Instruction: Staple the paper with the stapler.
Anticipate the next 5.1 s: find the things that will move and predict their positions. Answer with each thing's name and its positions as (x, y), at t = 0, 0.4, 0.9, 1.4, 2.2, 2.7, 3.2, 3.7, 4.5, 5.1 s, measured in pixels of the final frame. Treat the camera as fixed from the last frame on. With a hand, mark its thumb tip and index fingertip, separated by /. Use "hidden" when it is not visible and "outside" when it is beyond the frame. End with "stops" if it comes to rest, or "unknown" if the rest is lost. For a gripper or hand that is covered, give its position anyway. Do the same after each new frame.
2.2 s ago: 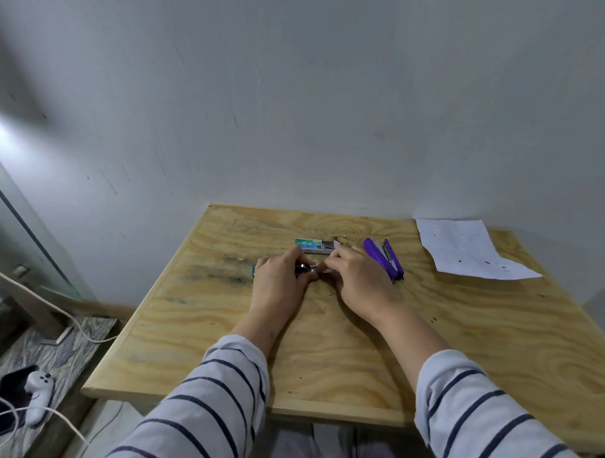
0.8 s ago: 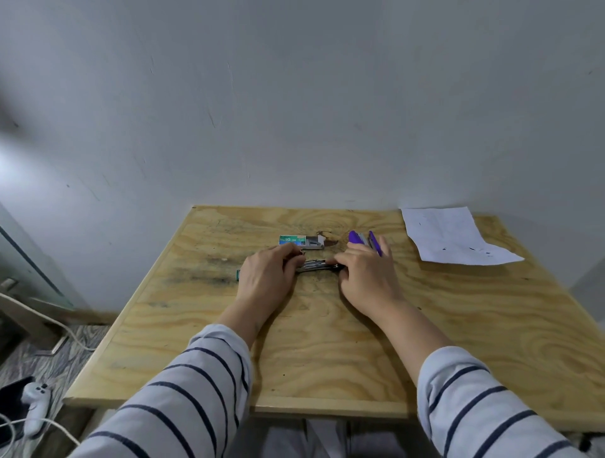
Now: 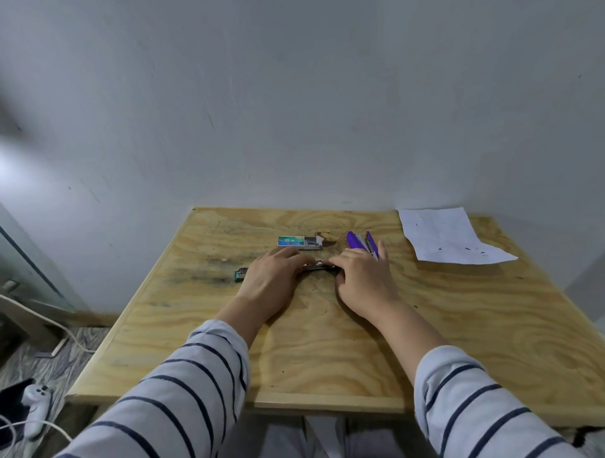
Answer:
silver and green stapler: (307, 267) (295, 267) (296, 246) (344, 201) (464, 254) (467, 256) (472, 251) (426, 218) (368, 211) (367, 198)
white sheet of paper: (446, 237) (446, 237) (446, 237) (446, 237) (442, 227) (452, 237) (435, 202) (374, 196) (342, 150) (357, 157)
left hand: (305, 265)/(315, 256) (293, 267)/(289, 253) (285, 250)/(274, 245) (344, 218)/(330, 218) (406, 236)/(395, 228) (416, 221)/(422, 235) (400, 200)/(395, 188) (362, 197)/(361, 165) (346, 183)/(328, 142) (352, 185)/(345, 148)
right hand: (340, 269)/(324, 253) (332, 263)/(326, 256) (327, 234)/(334, 208) (338, 204)/(345, 191) (481, 229)/(451, 235) (478, 233)/(453, 241) (498, 211)/(463, 226) (398, 207)/(402, 193) (363, 200)/(352, 208) (368, 192)/(358, 200)

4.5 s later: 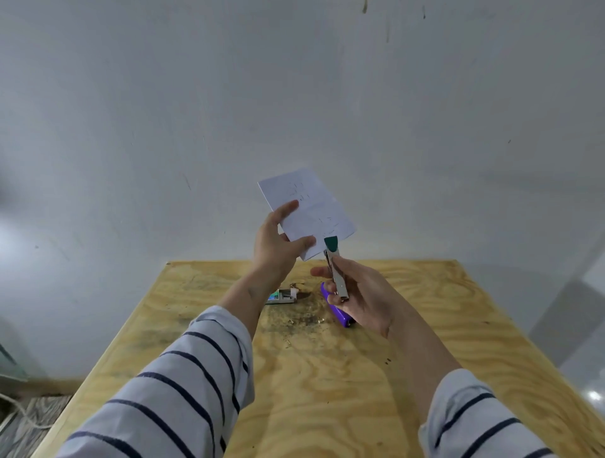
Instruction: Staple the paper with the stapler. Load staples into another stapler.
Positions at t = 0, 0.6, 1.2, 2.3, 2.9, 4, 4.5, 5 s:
silver and green stapler: (336, 267) (332, 254) (324, 267) (343, 279) (338, 285) stops
purple stapler: (338, 311) (338, 311) (338, 311) (338, 311) (324, 292) (295, 279) (286, 269) (283, 273)
white sheet of paper: (307, 212) (320, 220) (309, 224) (229, 286) (226, 280) (204, 285) stops
left hand: (314, 240)/(296, 203) (320, 242)/(311, 208) (325, 239)/(312, 238) (201, 284)/(202, 271) (231, 294)/(223, 288) (289, 259)/(286, 260) (231, 279)/(244, 267) (275, 273)/(276, 266)
right hand: (330, 257)/(320, 264) (335, 248)/(326, 255) (328, 253)/(323, 258) (353, 284)/(355, 295) (323, 295)/(343, 288) (308, 251)/(307, 254) (337, 267)/(328, 262) (320, 268)/(308, 265)

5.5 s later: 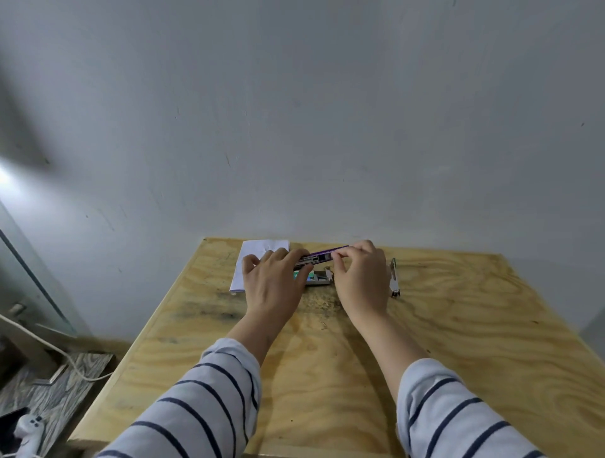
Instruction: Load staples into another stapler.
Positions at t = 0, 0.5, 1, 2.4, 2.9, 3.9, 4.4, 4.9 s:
purple stapler: (314, 258) (321, 250) (302, 264) (300, 263) (301, 266) (317, 286) (314, 301) (313, 301)
small strip of staples: hidden hidden hidden hidden (355, 277) (357, 268) (332, 293) (329, 296)
left hand: (308, 259)/(305, 251) (316, 253)/(312, 244) (289, 270)/(286, 268) (287, 270)/(284, 270) (288, 270)/(284, 271) (306, 292)/(300, 285) (311, 303)/(304, 294) (309, 304)/(304, 296)
right hand: (336, 251)/(336, 255) (334, 244)/(337, 250) (348, 285)/(348, 288) (333, 254)/(334, 259) (366, 276)/(357, 276) (360, 264)/(359, 261) (334, 293)/(330, 288) (332, 297)/(329, 288)

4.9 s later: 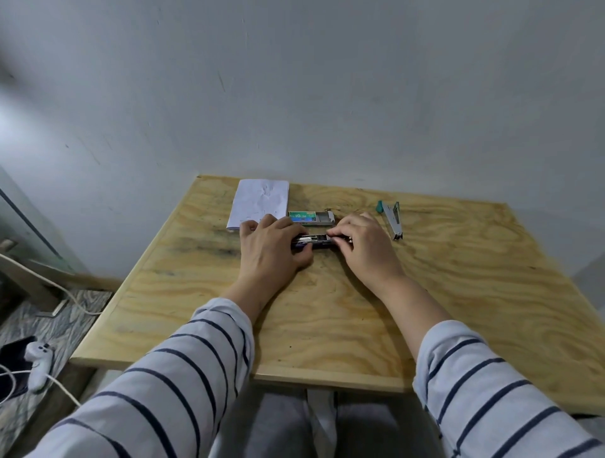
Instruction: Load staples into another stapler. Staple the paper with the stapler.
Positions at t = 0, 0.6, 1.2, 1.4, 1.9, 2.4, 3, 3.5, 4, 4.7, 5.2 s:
purple stapler: (313, 242) (313, 241) (322, 240) (321, 237) (328, 224) (331, 225) (330, 231) (352, 217) (372, 205) (370, 201) (322, 212)
white sheet of paper: (259, 203) (259, 203) (259, 203) (259, 203) (259, 203) (259, 203) (267, 202) (295, 173) (316, 185) (315, 189) (300, 155)
left hand: (310, 243)/(304, 235) (310, 243)/(304, 235) (313, 241)/(310, 228) (297, 239)/(290, 224) (325, 233)/(324, 220) (262, 201)/(249, 188) (267, 207)/(247, 179) (280, 173)/(278, 154) (305, 184)/(303, 161) (307, 194)/(293, 173) (300, 168)/(278, 154)
right hand: (333, 237)/(330, 228) (339, 241)/(335, 235) (351, 241)/(349, 231) (364, 233)/(361, 226) (346, 221)/(340, 201) (341, 202)/(341, 207) (345, 206)/(342, 220) (343, 177)/(340, 185) (342, 177)/(345, 168) (349, 182)/(364, 168) (315, 195)/(311, 190)

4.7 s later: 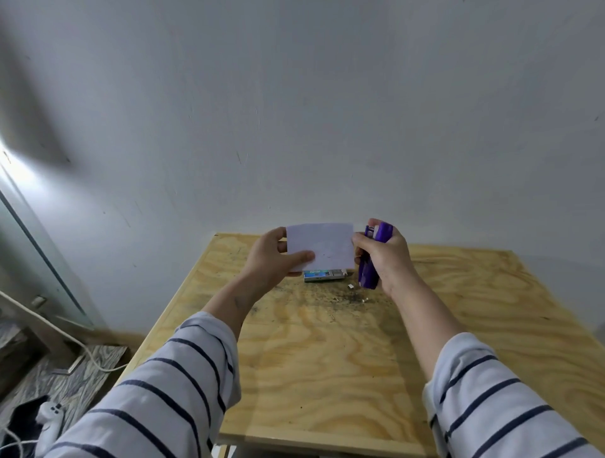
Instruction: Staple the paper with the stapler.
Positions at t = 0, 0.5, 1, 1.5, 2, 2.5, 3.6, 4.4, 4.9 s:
purple stapler: (372, 256) (327, 269) (330, 257) (331, 265) (331, 271) (331, 274) (345, 261) (362, 257) (353, 258)
white sheet of paper: (320, 246) (306, 217) (306, 221) (308, 230) (304, 247) (306, 252) (299, 237) (282, 258) (282, 252)
left hand: (313, 252)/(300, 232) (306, 230)/(287, 217) (309, 235)/(289, 221) (309, 223)/(284, 212) (315, 267)/(307, 257) (318, 268)/(308, 263) (297, 256)/(288, 236) (275, 270)/(272, 260) (300, 271)/(297, 260)
right hand: (352, 240)/(365, 226) (320, 254)/(317, 248) (327, 252)/(317, 255) (326, 263)/(322, 254) (326, 275)/(321, 259) (326, 280)/(322, 263) (336, 252)/(336, 243) (360, 264)/(368, 260) (361, 258)/(352, 258)

